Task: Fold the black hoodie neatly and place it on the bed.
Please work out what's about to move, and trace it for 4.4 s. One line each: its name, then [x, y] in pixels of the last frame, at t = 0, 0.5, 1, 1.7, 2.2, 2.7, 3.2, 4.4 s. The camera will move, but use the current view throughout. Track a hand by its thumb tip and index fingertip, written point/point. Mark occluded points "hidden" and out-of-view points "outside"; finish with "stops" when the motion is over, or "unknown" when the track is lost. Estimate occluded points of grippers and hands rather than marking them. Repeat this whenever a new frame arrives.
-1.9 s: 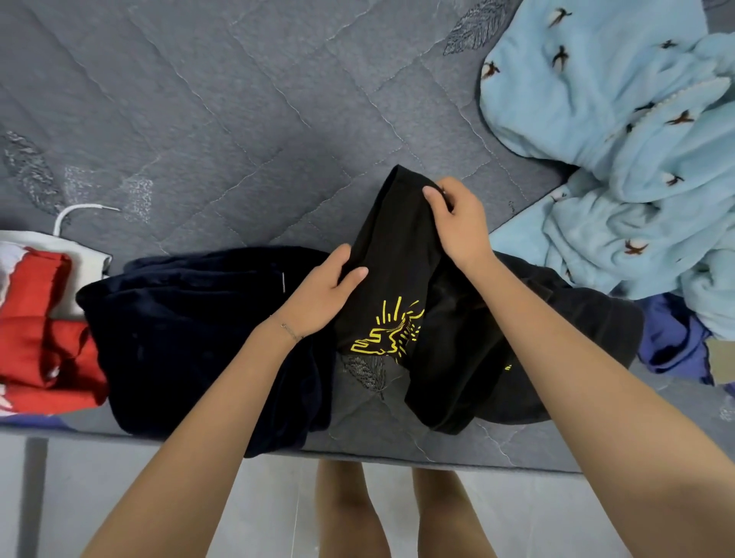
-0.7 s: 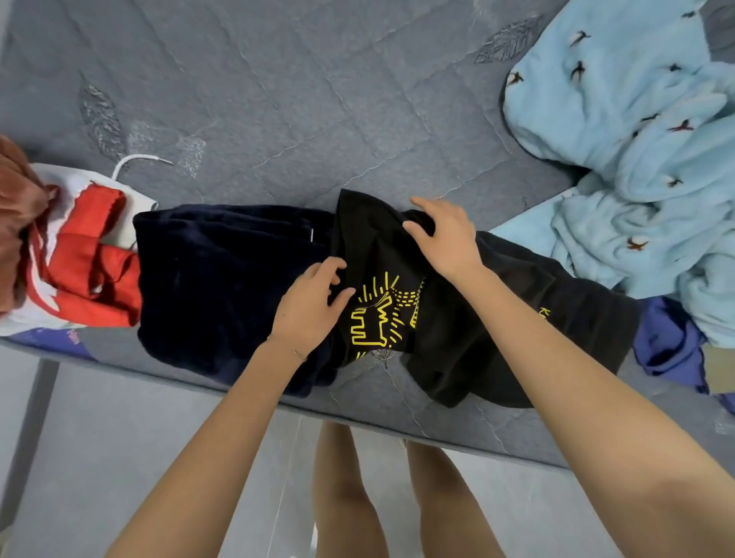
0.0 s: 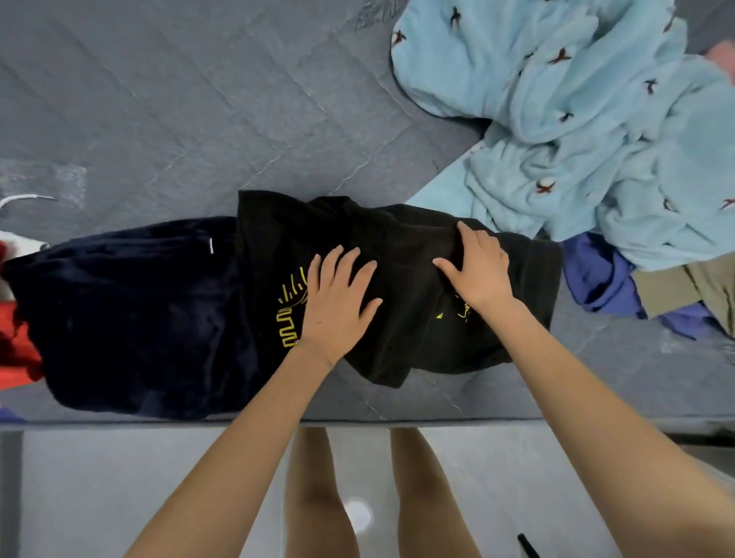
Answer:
black hoodie with yellow print: [396, 288] [400, 289] [379, 285] [369, 281] [391, 285] [388, 288] [411, 285] [413, 271]
left hand: [374, 299]/[366, 267] [394, 284]/[370, 267] [242, 263]/[250, 248] [244, 270]/[235, 220] [359, 276]/[365, 224] [465, 300]/[465, 256] [501, 301]/[498, 258] [404, 246]/[391, 223]
right hand: [438, 256]/[462, 224] [365, 237]/[370, 248] [266, 245]/[263, 198] [281, 210]/[298, 178] [420, 272]/[445, 222] [508, 283]/[551, 243] [529, 275]/[526, 277] [447, 248]/[446, 228]

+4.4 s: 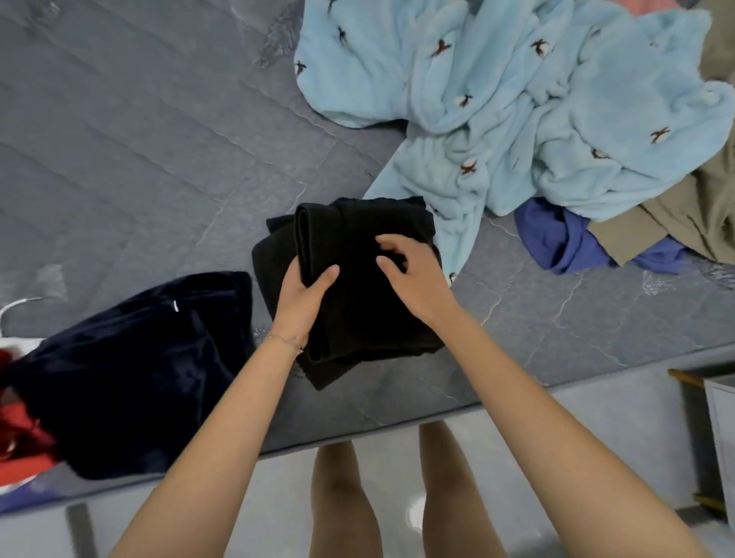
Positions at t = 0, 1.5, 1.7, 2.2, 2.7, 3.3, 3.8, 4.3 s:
black hoodie with yellow print: [356, 285] [332, 282] [331, 277] [334, 283] [335, 288] [329, 275] [317, 258] [313, 241]
left hand: [338, 265]/[326, 246] [394, 308]/[394, 291] [394, 301]/[394, 306] [364, 344]/[354, 297] [359, 379]/[343, 313] [298, 330]/[294, 312] [271, 266]/[274, 259] [293, 285]/[245, 232]
right hand: [381, 257]/[378, 237] [386, 205]/[397, 221] [382, 188]/[390, 200] [376, 287]/[395, 279] [373, 325]/[385, 324] [377, 272]/[374, 277] [351, 248]/[377, 241] [356, 206]/[378, 225]

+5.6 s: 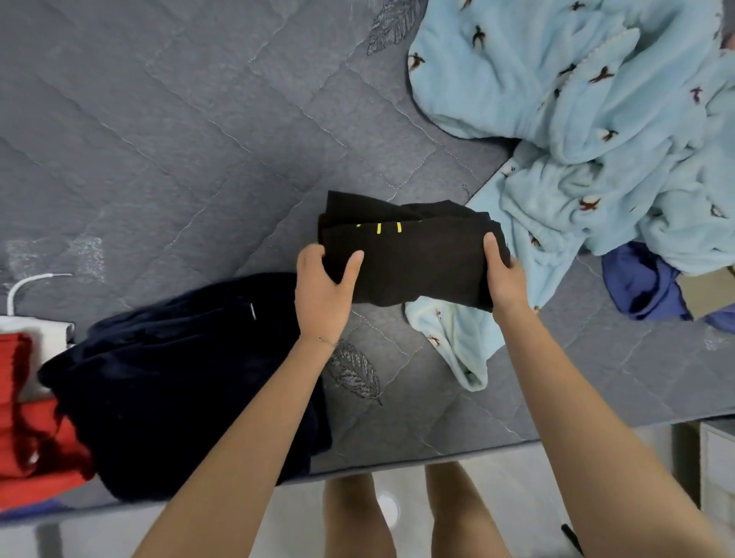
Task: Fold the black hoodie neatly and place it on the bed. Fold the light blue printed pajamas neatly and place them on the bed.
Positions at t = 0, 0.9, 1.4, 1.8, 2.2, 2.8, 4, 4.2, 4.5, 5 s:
black hoodie with yellow print: [413, 253] [419, 257] [309, 259] [6, 280] outside outside outside stops
left hand: [358, 253]/[337, 258] [332, 241]/[361, 271] [61, 384]/[169, 346] outside unknown
right hand: [486, 230]/[485, 245] [528, 241]/[491, 247] [337, 273]/[279, 291] unknown

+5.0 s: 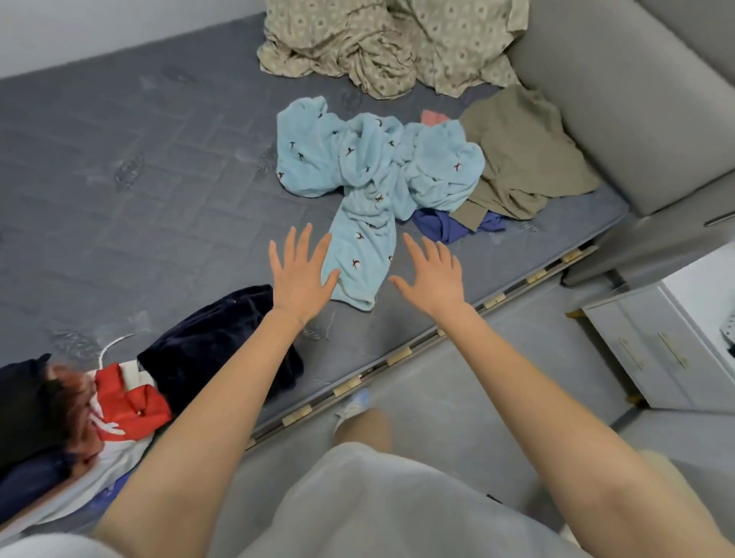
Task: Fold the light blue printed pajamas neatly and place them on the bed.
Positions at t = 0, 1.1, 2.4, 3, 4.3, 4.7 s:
light blue printed pajama top: [350, 184] [350, 184] [346, 187] [363, 146] [263, 173] [276, 174]
left hand: [336, 267]/[324, 231] [400, 150]/[382, 131] [345, 148]/[350, 157] [337, 42]/[342, 55] outside outside
right hand: [393, 273]/[410, 232] [444, 152]/[450, 120] [369, 137]/[381, 137] [370, 25]/[387, 47] outside outside

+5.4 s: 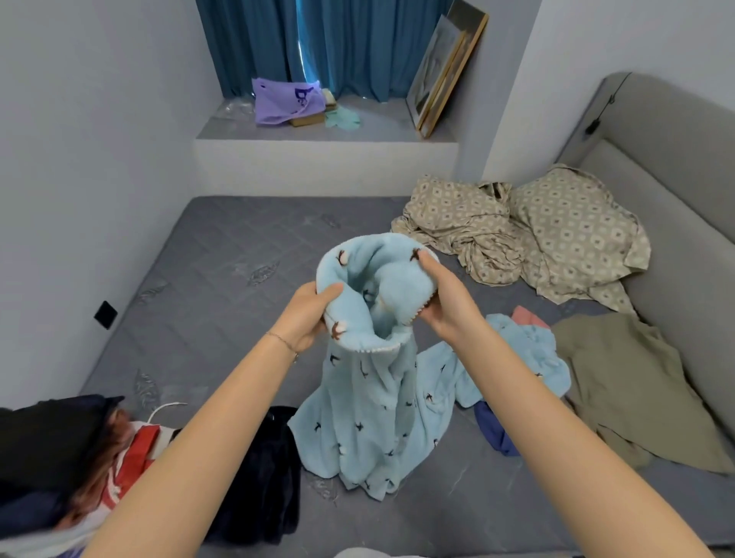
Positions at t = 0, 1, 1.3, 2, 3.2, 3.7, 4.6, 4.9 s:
light blue printed pajama top: [367, 374] [366, 396] [361, 400] [356, 397] [365, 390] [379, 380] [397, 383] [404, 395]
left hand: [340, 288]/[346, 289] [314, 329]/[317, 340] [363, 319]/[347, 303] [342, 296]/[341, 306] [353, 368]/[347, 356] [338, 307]/[332, 320] [338, 291]/[342, 282] [352, 322]/[357, 306]
right hand: [417, 253]/[402, 263] [405, 303]/[387, 302] [376, 314]/[366, 306] [371, 342]/[368, 336] [395, 286]/[393, 299] [431, 281]/[451, 300] [448, 262]/[447, 260] [454, 281]/[450, 289]

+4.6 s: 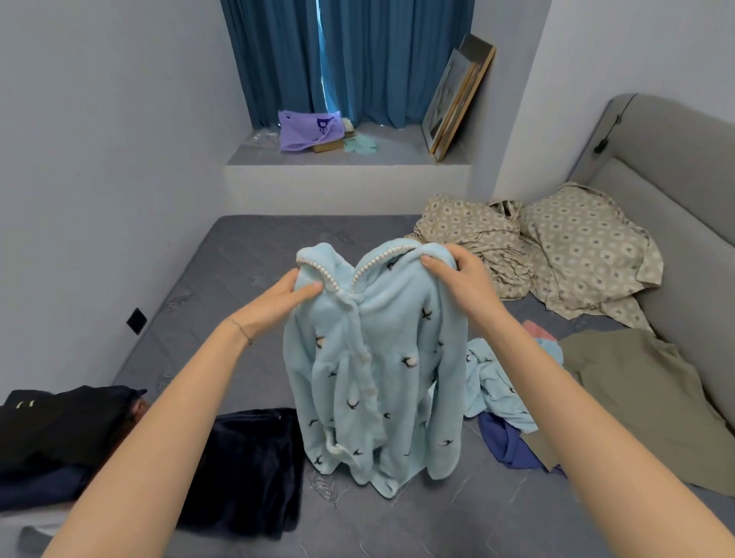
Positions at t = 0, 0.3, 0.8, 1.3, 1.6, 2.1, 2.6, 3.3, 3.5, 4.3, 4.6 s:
light blue printed pajama top: [377, 362] [381, 372] [364, 404] [358, 413] [364, 423] [367, 421] [372, 422] [394, 401] [393, 404] [399, 400] [407, 395]
left hand: [326, 281]/[333, 275] [337, 306]/[343, 294] [326, 287]/[323, 292] [331, 336]/[325, 342] [337, 364]/[329, 348] [400, 377]/[404, 363] [415, 385]/[413, 385] [440, 370]/[433, 374] [436, 383]/[437, 382] [446, 381]/[441, 386] [448, 368]/[446, 374]
right hand: [422, 255]/[420, 253] [423, 269]/[424, 279] [421, 275]/[422, 282] [393, 346]/[395, 345] [402, 372]/[409, 361] [434, 392]/[434, 410] [425, 408]/[432, 414] [471, 396]/[481, 395] [462, 405]/[475, 405] [476, 398]/[484, 405] [482, 386]/[494, 397]

